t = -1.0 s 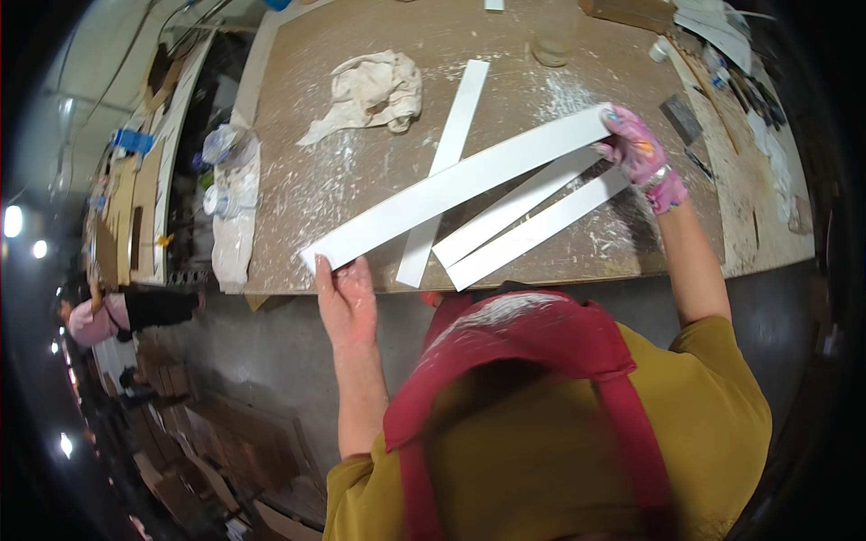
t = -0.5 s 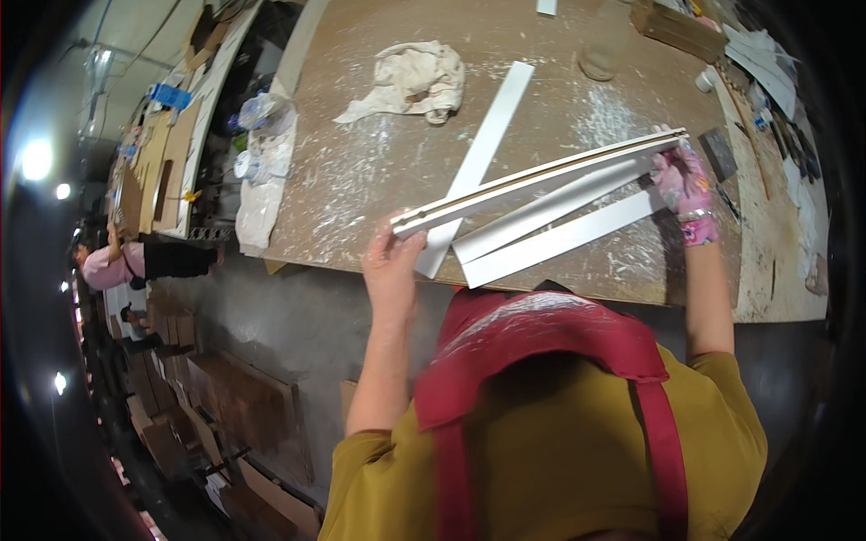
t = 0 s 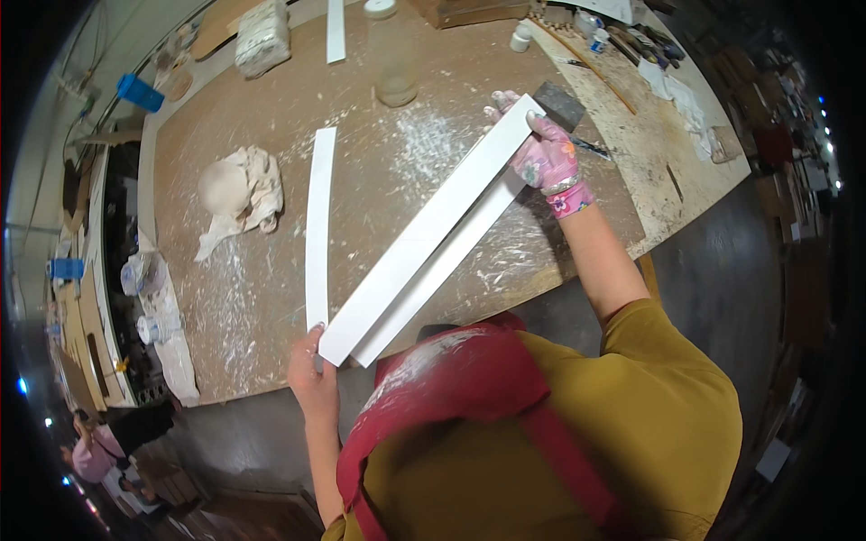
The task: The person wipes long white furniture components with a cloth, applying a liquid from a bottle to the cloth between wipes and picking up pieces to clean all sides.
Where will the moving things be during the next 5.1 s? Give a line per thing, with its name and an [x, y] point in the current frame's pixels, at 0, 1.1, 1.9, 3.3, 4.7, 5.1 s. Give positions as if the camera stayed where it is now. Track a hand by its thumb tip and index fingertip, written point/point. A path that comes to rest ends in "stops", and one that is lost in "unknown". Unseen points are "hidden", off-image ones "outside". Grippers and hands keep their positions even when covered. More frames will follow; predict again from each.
long white slat: [426, 225] [489, 269] hidden [465, 290] [462, 290] [454, 288]
long white slat: [445, 264] [445, 264] [428, 241] [448, 291] [448, 284] [446, 280]
long white slat: [407, 242] [407, 242] [407, 242] [443, 281] [444, 277] [440, 273]
long white slat: [318, 237] [318, 237] [318, 237] [313, 239] [437, 271] [437, 268]
left hand: [323, 351]/[316, 331] [388, 367]/[384, 352] [405, 297]/[403, 275] [337, 291]/[324, 273] [397, 310]/[389, 291] [365, 360]/[346, 323]
right hand: [531, 117]/[507, 95] [566, 207]/[559, 185] unknown

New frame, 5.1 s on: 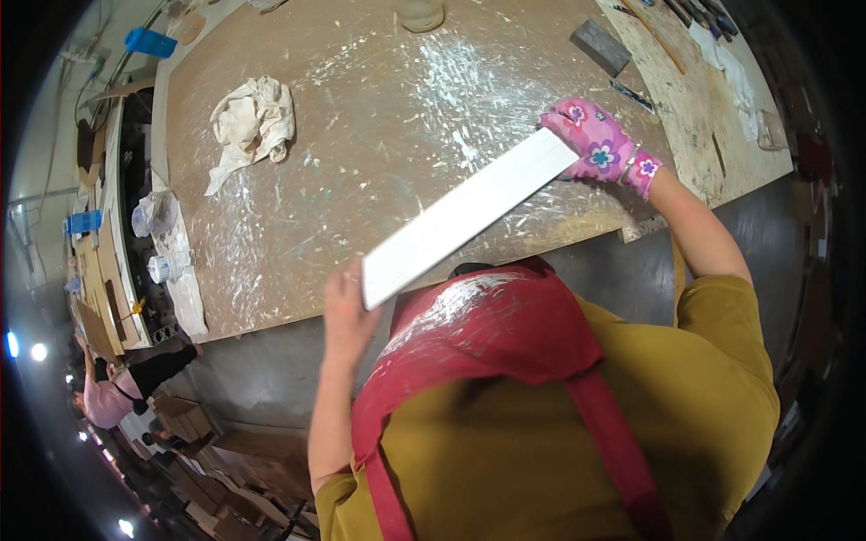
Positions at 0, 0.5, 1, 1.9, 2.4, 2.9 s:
long white slat: [474, 226] [411, 193] [397, 198] [417, 180] [383, 206] [399, 193]
long white slat: [468, 218] [413, 182] [409, 186] [437, 170] [390, 197] [409, 179]
long white slat: [463, 210] [404, 173] [388, 180] [427, 163] [389, 190] [405, 170]
long white slat: [457, 203] [391, 162] [376, 174] [382, 162] [355, 188] [374, 173]
crumpled off-white cloth: [253, 124] [253, 124] [253, 124] [321, 170] [495, 92] [641, 141]
left hand: [372, 296]/[355, 255] [285, 238]/[271, 215] [311, 241]/[286, 218] [322, 259]/[298, 222] [320, 258]/[294, 228] [322, 247]/[305, 188]
right hand: [559, 168]/[542, 117] [548, 84]/[529, 81] [509, 97]/[515, 83] [344, 187]/[347, 179] [483, 119]/[487, 108] [704, 180]/[717, 159]

